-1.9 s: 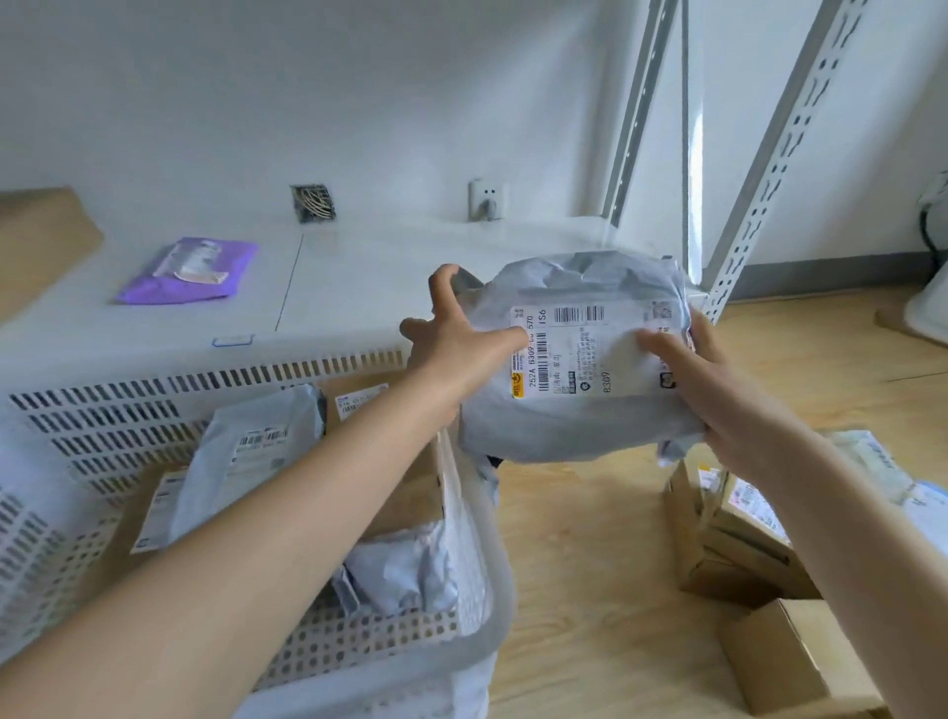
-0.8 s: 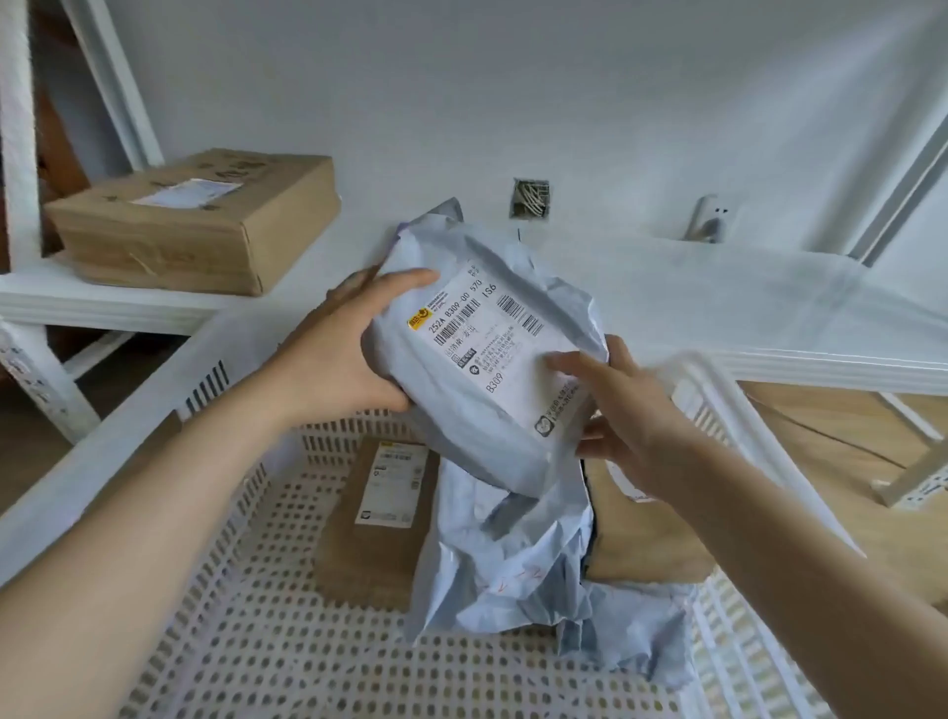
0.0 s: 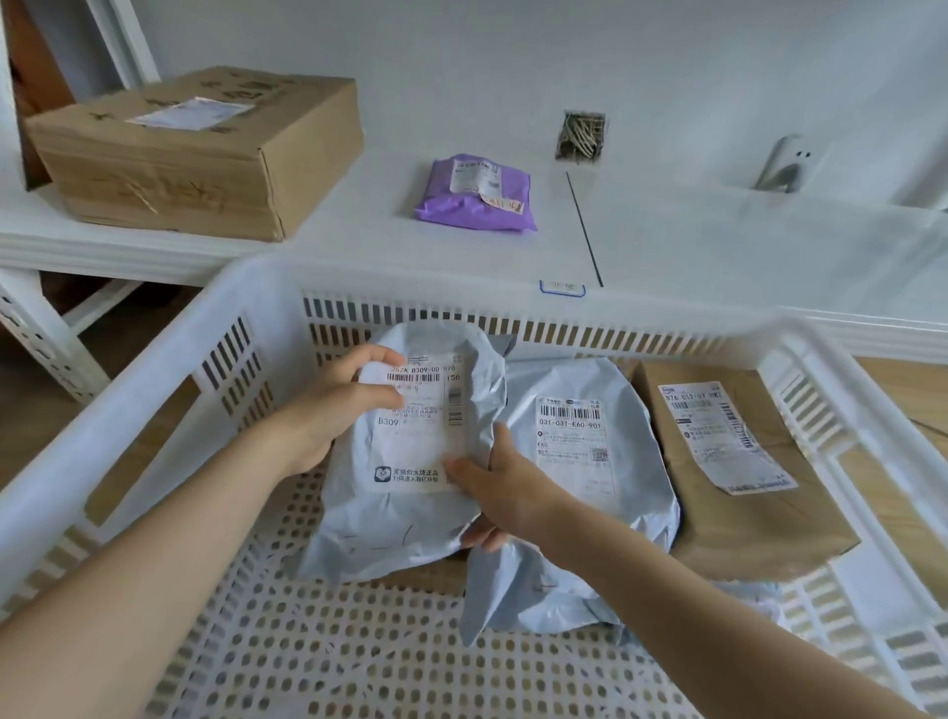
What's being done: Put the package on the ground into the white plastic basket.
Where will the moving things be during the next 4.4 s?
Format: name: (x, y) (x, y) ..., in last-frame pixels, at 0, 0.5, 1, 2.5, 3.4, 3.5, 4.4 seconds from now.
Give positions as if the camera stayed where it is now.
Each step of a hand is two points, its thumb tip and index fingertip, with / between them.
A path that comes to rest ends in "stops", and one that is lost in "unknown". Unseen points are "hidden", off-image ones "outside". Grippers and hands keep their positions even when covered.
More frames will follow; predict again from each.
gray plastic mailer with yellow-marked label: (412, 445) (441, 461) (472, 469) stops
left hand: (414, 405)/(414, 370) (455, 427)/(432, 361) (486, 398)/(476, 369) outside outside outside outside
right hand: (445, 455)/(464, 447) (485, 455)/(497, 412) (626, 448)/(628, 446) outside outside outside outside

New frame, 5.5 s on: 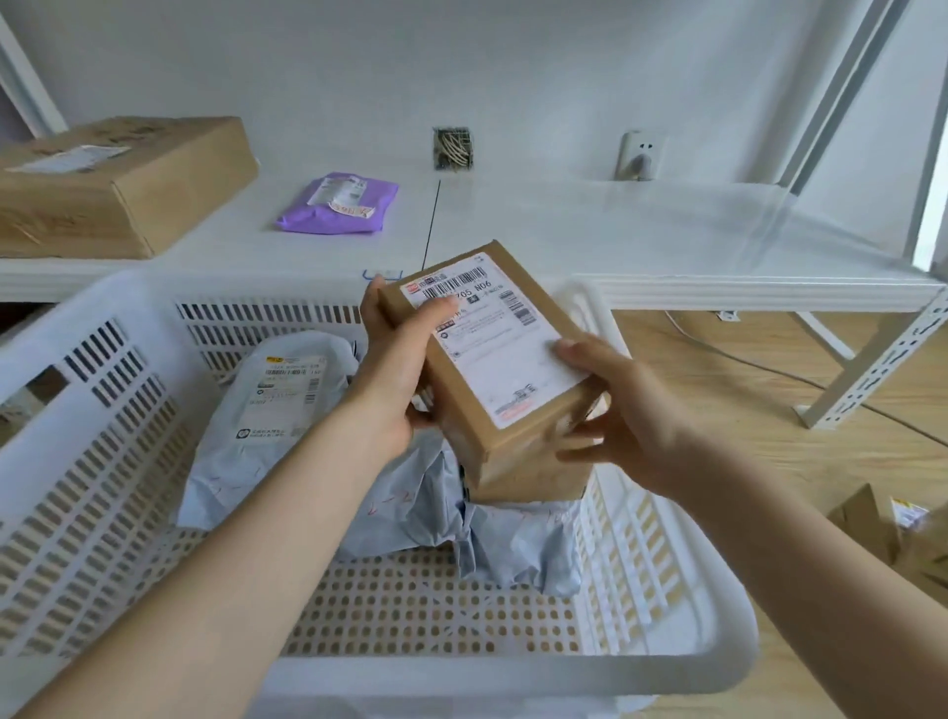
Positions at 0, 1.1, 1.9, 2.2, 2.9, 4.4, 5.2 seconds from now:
small cardboard box with red-marked white label: (493, 363) (544, 589) (523, 618) (532, 620) (539, 612) stops
creased cardboard box with long white label: (926, 549) (926, 549) (926, 549) (926, 549) hidden outside (880, 418)
left hand: (457, 301)/(409, 283) (511, 594)/(514, 504) (451, 614)/(510, 554) (458, 603)/(522, 571) (472, 407)/(451, 417) (915, 553)/(869, 491) (941, 374)/(926, 284)
right hand: (554, 352)/(534, 349) (575, 549)/(560, 523) (574, 572)/(547, 558) (578, 571)/(566, 570) (638, 373)/(657, 371) outside outside

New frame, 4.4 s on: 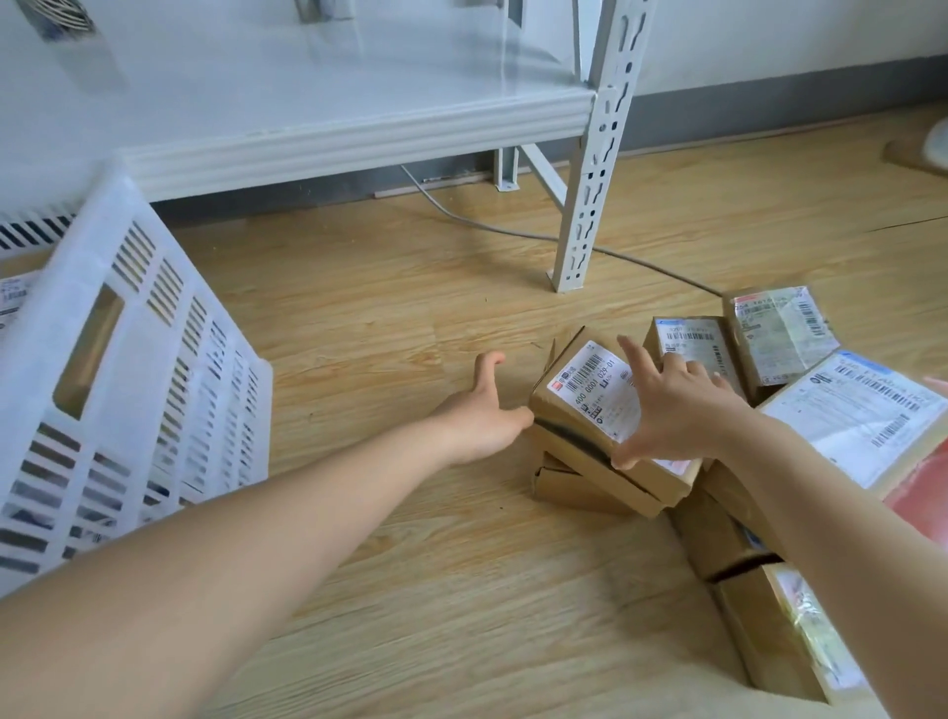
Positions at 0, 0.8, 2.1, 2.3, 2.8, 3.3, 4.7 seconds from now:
creased cardboard box with long white label: (615, 418) (292, 264) outside outside outside outside outside
left hand: (526, 407)/(503, 351) (276, 184)/(187, 37) outside outside outside outside (264, 283)/(286, 261)
right hand: (606, 463)/(616, 325) (321, 321)/(395, 152) outside outside (12, 578)/(12, 515) (31, 588)/(36, 573) (515, 306)/(519, 329)

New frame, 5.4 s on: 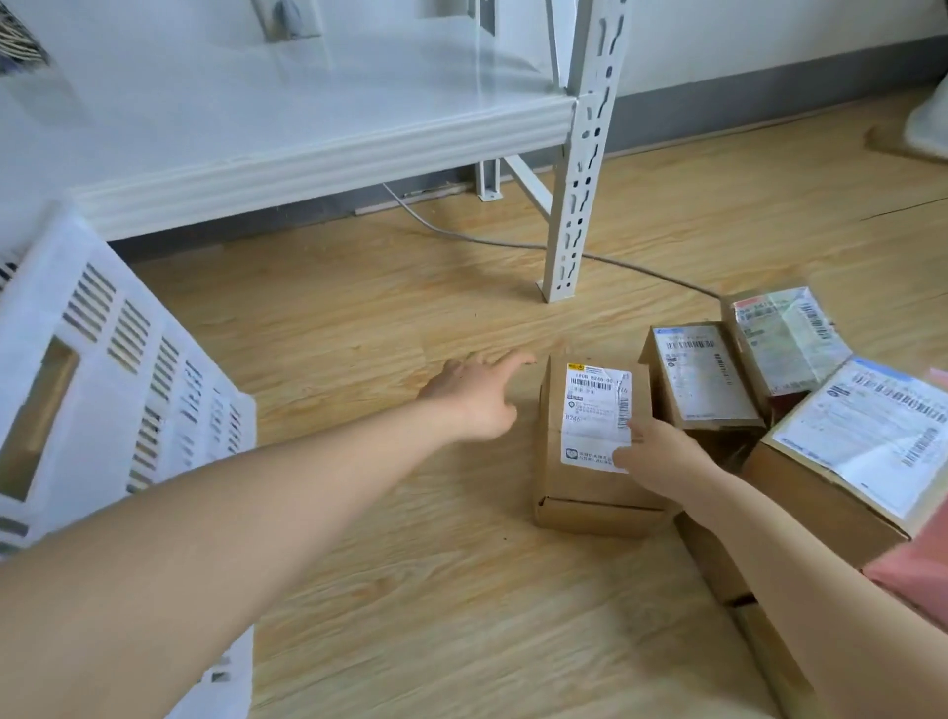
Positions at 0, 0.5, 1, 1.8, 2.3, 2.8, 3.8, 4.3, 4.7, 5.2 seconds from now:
cardboard box with yellow-marked label: (597, 442) (584, 442) (537, 415) (198, 314) outside outside outside outside outside outside
left hand: (506, 400)/(529, 353) (568, 451)/(558, 387) (503, 408)/(494, 347) (46, 326)/(46, 186) outside outside outside outside unknown
right hand: (620, 449)/(623, 416) (615, 462)/(616, 395) (561, 437)/(585, 369) (199, 286)/(138, 176) outside outside outside outside outside outside

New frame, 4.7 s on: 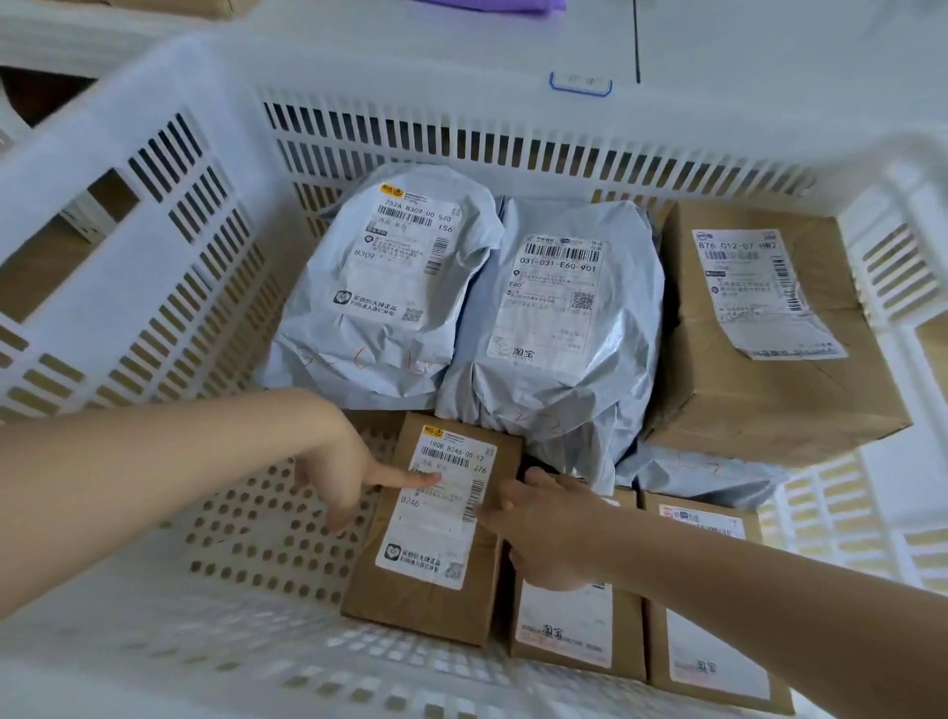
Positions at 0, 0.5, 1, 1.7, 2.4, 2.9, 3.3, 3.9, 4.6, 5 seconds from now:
cardboard box with yellow-marked label: (434, 526) (466, 524) stops
cardboard box with blue-marked label: outside outside outside outside outside outside outside outside hidden (702, 464)
right hand: (518, 541)/(482, 508) (646, 480)/(618, 472) outside outside outside outside outside outside unknown

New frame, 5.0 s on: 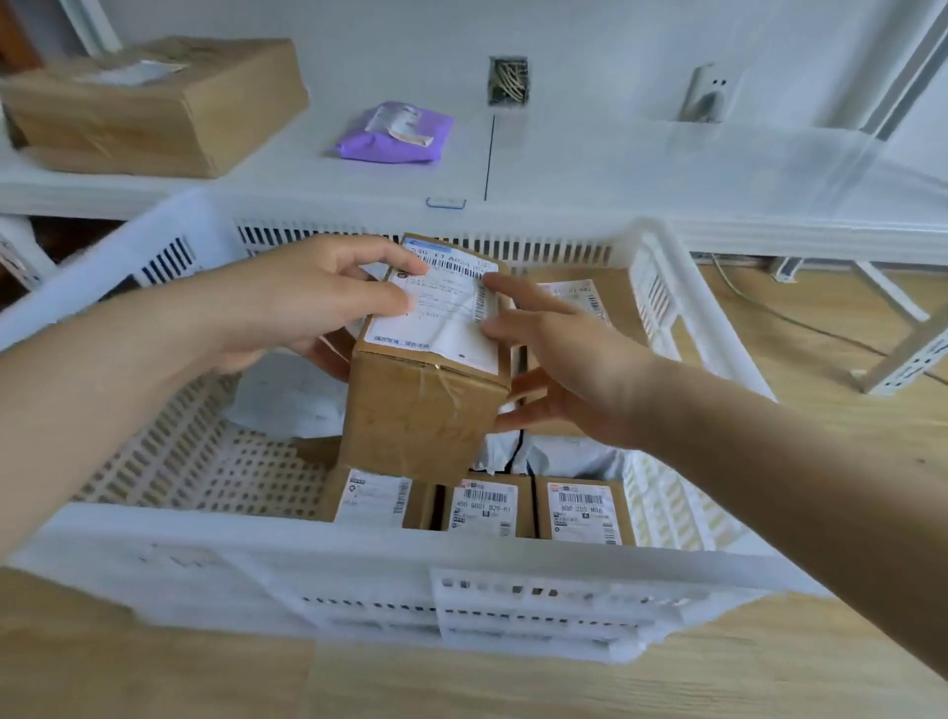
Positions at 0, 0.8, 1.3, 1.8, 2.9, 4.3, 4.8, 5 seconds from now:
cardboard box with blue-marked label: (432, 356) (240, 459) (265, 512) (263, 507) hidden hidden hidden hidden
left hand: (408, 298)/(436, 278) (234, 452)/(272, 400) (214, 517)/(288, 465) (250, 446)/(255, 459) (947, 335)/(901, 355) outside outside outside
right hand: (480, 323)/(465, 277) (303, 482)/(274, 417) (343, 481)/(314, 477) (428, 453)/(420, 460) outside outside outside outside

